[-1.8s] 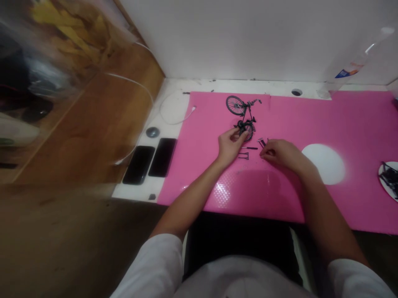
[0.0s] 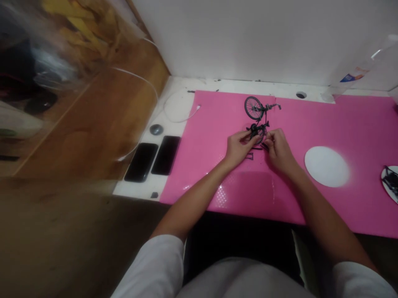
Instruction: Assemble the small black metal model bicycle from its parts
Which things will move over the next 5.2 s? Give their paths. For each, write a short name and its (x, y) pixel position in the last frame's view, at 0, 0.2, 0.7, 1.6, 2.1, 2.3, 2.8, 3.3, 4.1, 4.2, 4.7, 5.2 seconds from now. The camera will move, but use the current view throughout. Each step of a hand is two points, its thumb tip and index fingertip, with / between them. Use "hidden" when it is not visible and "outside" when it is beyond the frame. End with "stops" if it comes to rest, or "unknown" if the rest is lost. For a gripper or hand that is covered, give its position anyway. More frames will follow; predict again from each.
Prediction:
left hand: (261, 135)/(260, 133) (263, 137)/(260, 138) (262, 137)/(261, 138) (262, 136)/(258, 138) (261, 136)/(258, 137) (262, 136)/(259, 136) (262, 136)/(258, 133) (263, 137)/(259, 138) (264, 138)/(259, 141) stops

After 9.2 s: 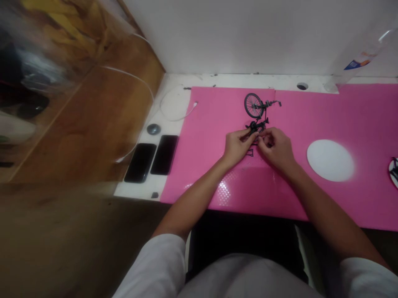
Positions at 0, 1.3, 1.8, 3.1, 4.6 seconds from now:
small black model bicycle: (257, 118) (249, 113) (252, 114) (243, 112) (244, 113)
small black U-shaped kickstand: (249, 152) (249, 152) (249, 152) (251, 150) (259, 136)
left hand: (259, 133)/(259, 130) (255, 126)/(252, 126) (257, 126)/(256, 126) (249, 121)/(247, 123) (252, 122)/(249, 125)
right hand: (260, 140)/(261, 138) (266, 132)/(272, 123) (264, 131)/(263, 132) (247, 151)/(249, 149) (260, 138)/(256, 138)

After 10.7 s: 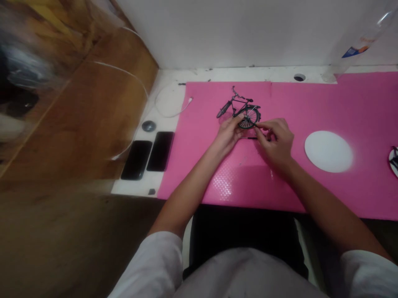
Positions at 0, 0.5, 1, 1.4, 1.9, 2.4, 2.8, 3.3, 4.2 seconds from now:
small black model bicycle: (239, 109) (238, 106) (242, 109) (243, 109) (232, 106) (229, 107) stops
left hand: (245, 111)/(243, 117) (249, 112)/(245, 115) (253, 117)/(248, 117) (257, 126)/(248, 120) (249, 118)/(239, 113) (247, 116)/(236, 113) (248, 118)/(236, 113) (249, 119)/(236, 115) (246, 115)/(234, 112)
right hand: (256, 127)/(255, 126) (255, 126)/(260, 125) (256, 126)/(268, 120) (253, 125)/(266, 126) (246, 134)/(252, 131) (242, 158)/(242, 160) (242, 151)/(244, 156) (253, 130)/(249, 132) (258, 122)/(261, 118)

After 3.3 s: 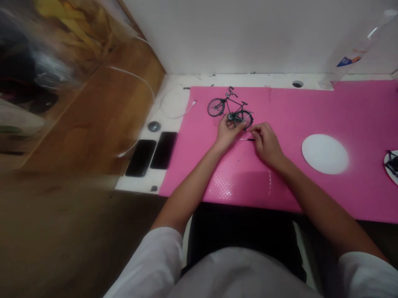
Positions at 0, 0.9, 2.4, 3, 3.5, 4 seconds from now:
right hand: (252, 132)/(248, 134) (257, 125)/(261, 121) (256, 127)/(253, 128) (258, 127)/(256, 126) (259, 126)/(257, 125) (258, 124)/(260, 122)

